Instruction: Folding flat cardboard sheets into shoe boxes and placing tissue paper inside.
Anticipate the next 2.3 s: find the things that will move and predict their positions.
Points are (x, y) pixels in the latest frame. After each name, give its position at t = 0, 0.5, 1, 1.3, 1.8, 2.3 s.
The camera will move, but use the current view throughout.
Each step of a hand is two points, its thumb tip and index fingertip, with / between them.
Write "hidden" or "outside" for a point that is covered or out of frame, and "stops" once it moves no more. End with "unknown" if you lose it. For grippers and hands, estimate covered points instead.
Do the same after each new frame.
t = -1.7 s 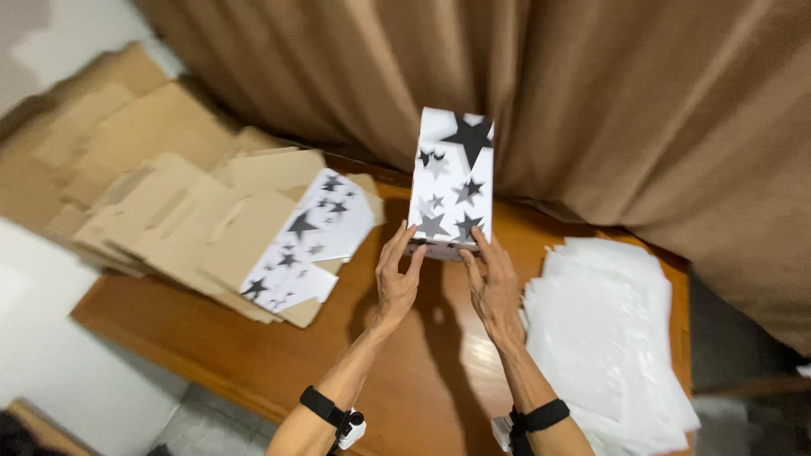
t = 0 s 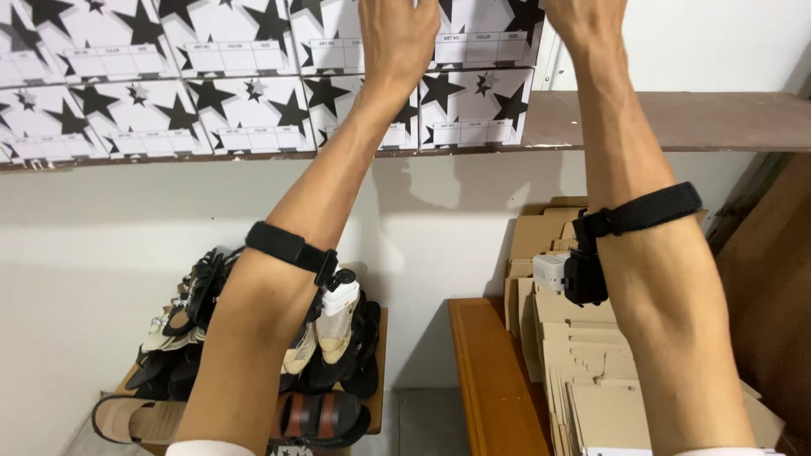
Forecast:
flat star-printed cardboard sheet: (761, 447) (761, 447) (761, 447) (761, 447) (746, 412) (726, 425)
left hand: outside/(416, 1) (421, 3)/outside (436, 35)/outside (476, 158)/(463, 112) (588, 383)/(590, 340) (630, 432)/(628, 398)
right hand: outside outside/(537, 5) unknown

